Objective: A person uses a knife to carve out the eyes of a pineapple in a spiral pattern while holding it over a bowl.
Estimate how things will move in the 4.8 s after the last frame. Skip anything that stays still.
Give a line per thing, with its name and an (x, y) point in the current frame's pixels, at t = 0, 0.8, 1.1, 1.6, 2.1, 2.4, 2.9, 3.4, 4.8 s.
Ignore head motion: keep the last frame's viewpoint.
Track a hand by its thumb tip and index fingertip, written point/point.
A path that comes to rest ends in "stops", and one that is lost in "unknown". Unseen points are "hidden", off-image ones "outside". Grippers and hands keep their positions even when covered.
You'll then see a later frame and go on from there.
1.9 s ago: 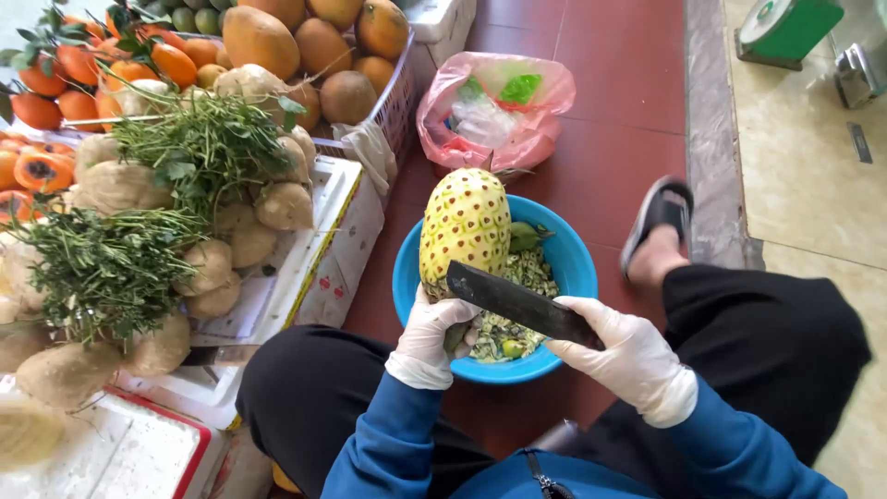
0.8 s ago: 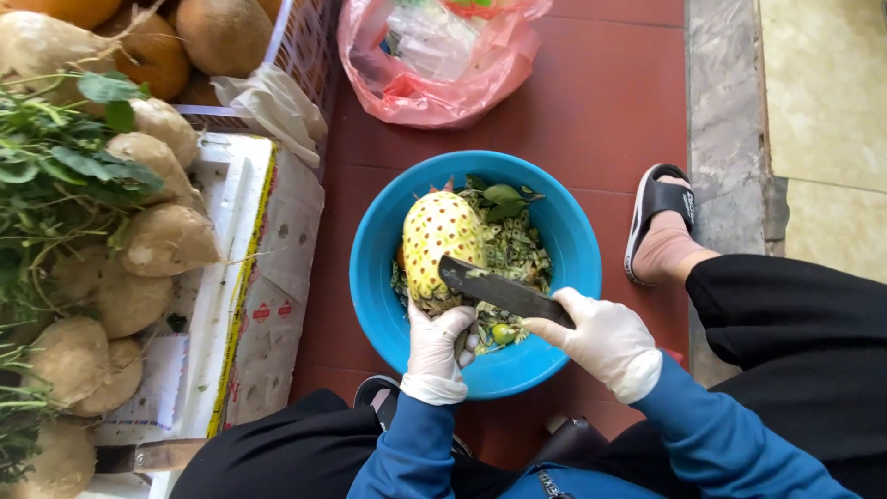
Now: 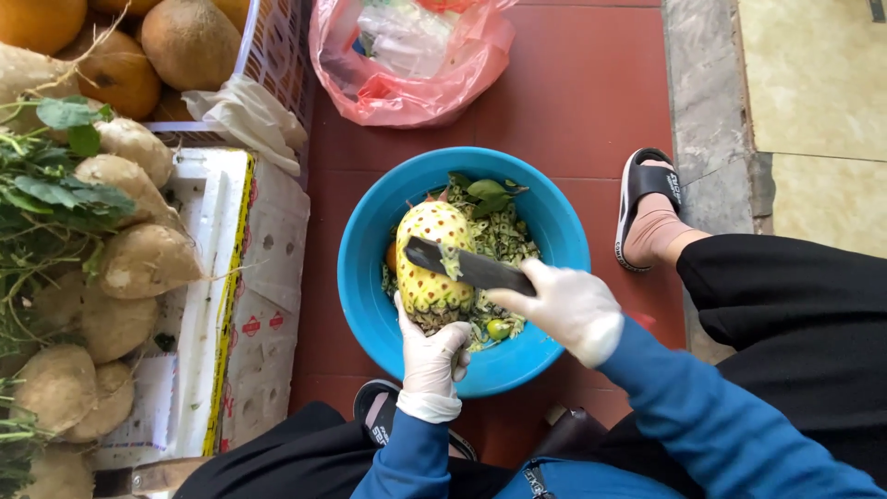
peeled yellow pineapple: (435, 263) (438, 275) (441, 280) (437, 289) (442, 283) (450, 283) (447, 276) (444, 283) (429, 286)
dark broad-bladed peeling knife: (470, 268) (497, 270) (471, 232) (472, 238) (497, 256) (493, 240) (506, 258) (473, 200) (467, 287)
left hand: (464, 328)/(396, 290) (455, 345)/(398, 298) (456, 361)/(395, 301) (455, 366)/(392, 301) (455, 363)/(407, 300) (456, 367)/(420, 301) (450, 352)/(433, 312) (448, 364)/(430, 305) (438, 347)/(427, 326)
right hand: (485, 291)/(523, 288) (524, 299)/(549, 291) (520, 278)/(499, 260) (525, 284)/(502, 265) (538, 291)/(536, 296) (526, 283)/(523, 272) (537, 294)/(557, 296) (502, 227)/(515, 259) (522, 326)/(492, 312)

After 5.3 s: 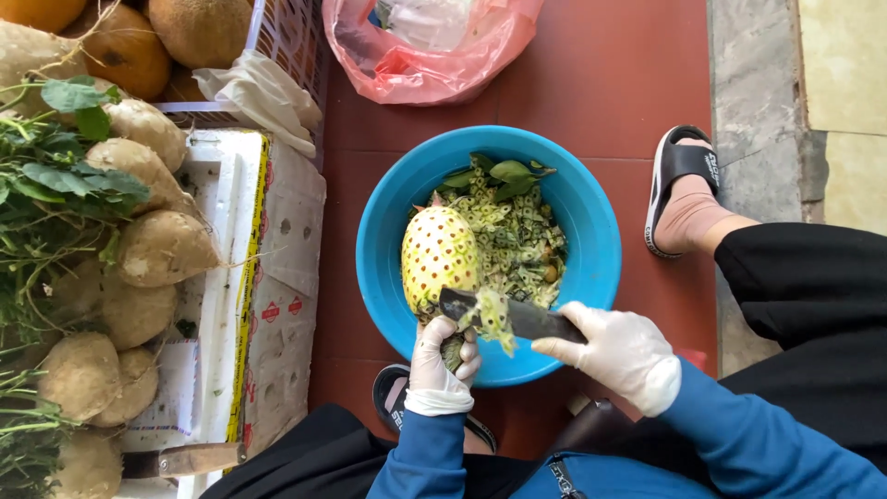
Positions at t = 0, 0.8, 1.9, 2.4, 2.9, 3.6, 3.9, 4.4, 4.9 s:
peeled yellow pineapple: (439, 265) (442, 265) (457, 259) (468, 257) (467, 256) (472, 252) (477, 255) (490, 264) (488, 260)
dark broad-bladed peeling knife: (509, 315) (501, 282) (506, 239) (516, 183) (509, 210) (510, 184) (547, 208) (529, 185) (551, 226)
left hand: (452, 321)/(439, 316) (453, 318)/(453, 309) (459, 325)/(453, 300) (467, 333)/(464, 296) (470, 333)/(458, 291) (466, 333)/(471, 290) (466, 336)/(471, 291) (476, 346)/(474, 288) (477, 339)/(470, 289)
right hand: (537, 344)/(562, 328) (554, 324)/(535, 307) (543, 283)/(530, 270) (545, 199)/(538, 245) (539, 246)/(557, 256) (547, 216)/(553, 245) (592, 248)/(577, 264) (560, 217)/(566, 238) (584, 264)/(607, 265)

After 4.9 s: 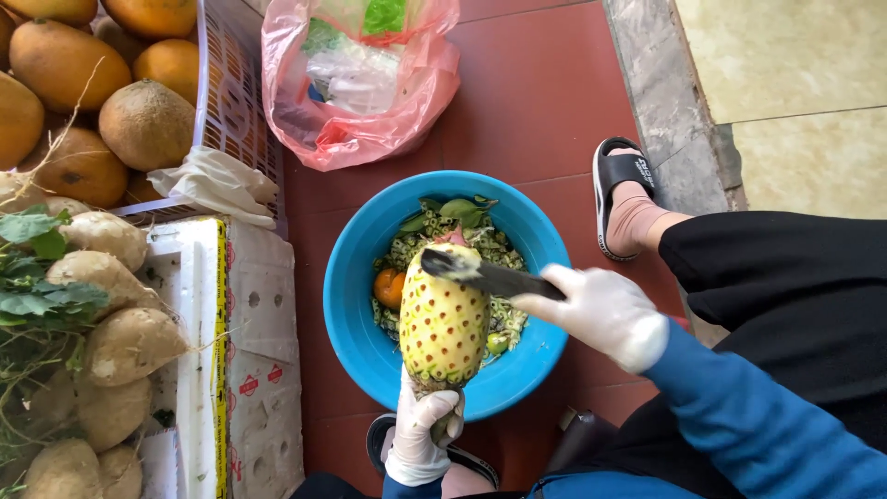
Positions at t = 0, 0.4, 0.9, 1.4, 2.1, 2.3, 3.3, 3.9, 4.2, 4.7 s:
peeled yellow pineapple: (443, 317) (429, 316) (416, 319) (409, 323) (420, 328) (409, 330) stops
dark broad-bladed peeling knife: (488, 277) (484, 285) (486, 352) (472, 350) (455, 316) (433, 313) (480, 362) (436, 318) (446, 315) (466, 334)
left hand: (444, 397)/(433, 348) (436, 395)/(429, 353) (433, 391)/(422, 362) (431, 393)/(415, 362) (437, 399)/(426, 366) (426, 395)/(413, 368) (416, 398)/(428, 387) stops
right hand: (522, 307)/(548, 302) (531, 314)/(538, 322) (519, 380)/(540, 342) (504, 379)/(527, 341) (486, 345)/(515, 323) (462, 338)/(499, 323) (512, 394)/(528, 353) (474, 352)/(482, 339) (483, 349)/(491, 333) (505, 365)/(519, 349)

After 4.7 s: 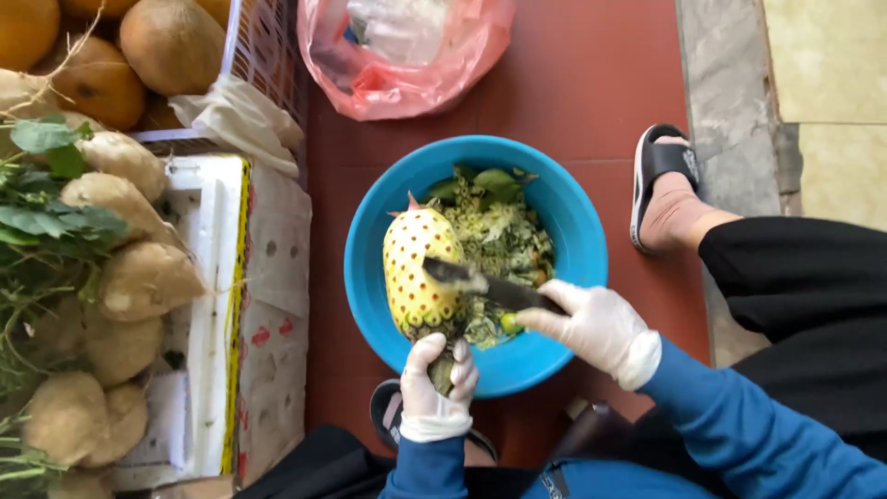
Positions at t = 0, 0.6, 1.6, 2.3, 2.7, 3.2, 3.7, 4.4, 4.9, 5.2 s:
dark broad-bladed peeling knife: (488, 287) (489, 286) (500, 317) (466, 250) (452, 221) (501, 313) (482, 285) (506, 319) (490, 300) (472, 278)
left hand: (433, 341)/(445, 340) (434, 340)/(447, 323) (421, 343)/(444, 341) (436, 342)/(457, 346) (439, 348)/(451, 348) (430, 337)/(451, 343) (431, 346)/(455, 338) (427, 336)/(453, 319) (425, 339)/(447, 348) (428, 341)/(452, 352)
right hand: (526, 322)/(539, 309) (531, 324)/(535, 307) (533, 352)/(545, 315) (498, 280)/(514, 283) (479, 250)/(506, 272) (534, 346)/(549, 318) (513, 319)/(527, 304) (542, 353)/(553, 321) (521, 334)/(536, 310) (504, 314)/(524, 299)

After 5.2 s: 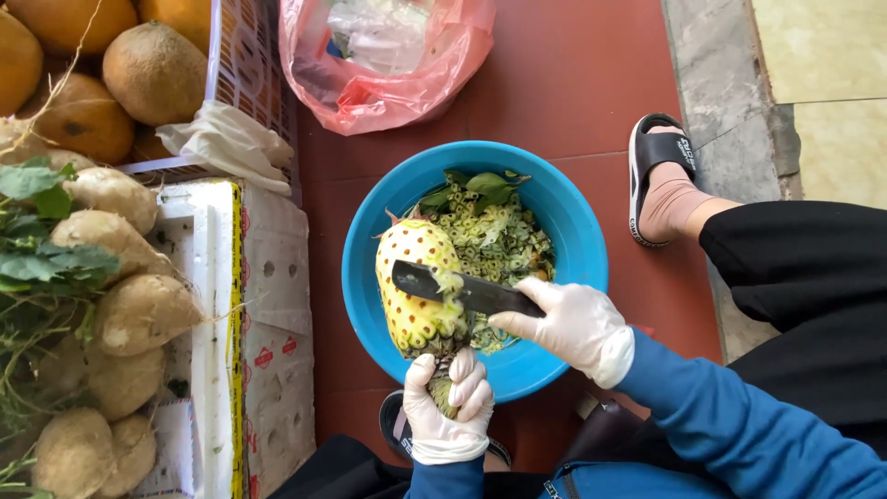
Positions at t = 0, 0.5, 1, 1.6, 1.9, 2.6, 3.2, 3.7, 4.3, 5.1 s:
peeled yellow pineapple: (420, 290) (434, 289) (443, 289) (414, 298) (436, 301) (427, 296) (455, 306) (430, 306) (436, 305) (408, 302)
dark broad-bladed peeling knife: (464, 290) (469, 240) (491, 264) (424, 232) (471, 194) (495, 236) (474, 191) (492, 271) (527, 234) (512, 240)
left hand: (425, 358)/(450, 367) (434, 362)/(454, 376) (433, 370)/(460, 372) (413, 379)/(437, 396) (425, 383)/(448, 397) (418, 377)/(443, 389) (438, 393)/(473, 370) (426, 392)/(459, 365) (428, 385)/(452, 398) (410, 370)/(431, 386)
right hand: (499, 323)/(519, 305) (501, 263)/(510, 291) (531, 299)/(538, 285) (466, 262)/(482, 276) (503, 195)/(486, 256) (541, 278)/(541, 278) (515, 217)/(511, 248) (533, 304)/(551, 287) (555, 252)/(539, 277) (530, 266)/(538, 279)

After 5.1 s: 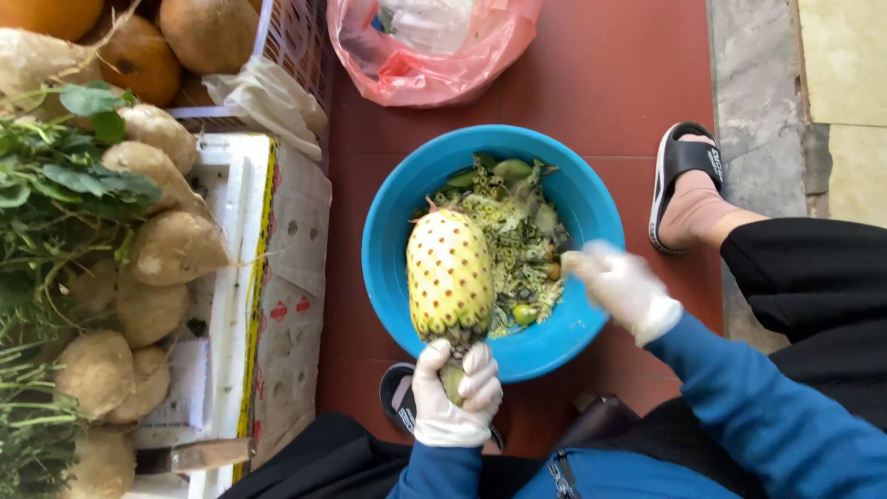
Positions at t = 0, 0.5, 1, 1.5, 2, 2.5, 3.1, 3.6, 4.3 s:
peeled yellow pineapple: (449, 277) (440, 277) (443, 281) (444, 277) (445, 272) (430, 279) (465, 274) (472, 276) (475, 276)
dark broad-bladed peeling knife: (557, 233) (512, 330) (498, 275) (520, 228) (507, 311) (481, 292) (509, 281) (495, 210) (506, 185)
left hand: (442, 345)/(462, 362) (435, 334)/(455, 328) (440, 339)/(460, 351) (440, 342)/(462, 358) (435, 340)/(453, 361) (435, 343)/(452, 360) (454, 345)/(470, 372) (460, 356)/(482, 377) (457, 361)/(480, 386)
right hand: (572, 261)/(577, 275) (546, 363)/(564, 325) (543, 319)/(540, 306) (547, 256)/(534, 264) (541, 346)/(557, 309) (517, 329)/(542, 313) (542, 320)/(558, 302) (539, 250)/(545, 268) (547, 228)/(541, 252)

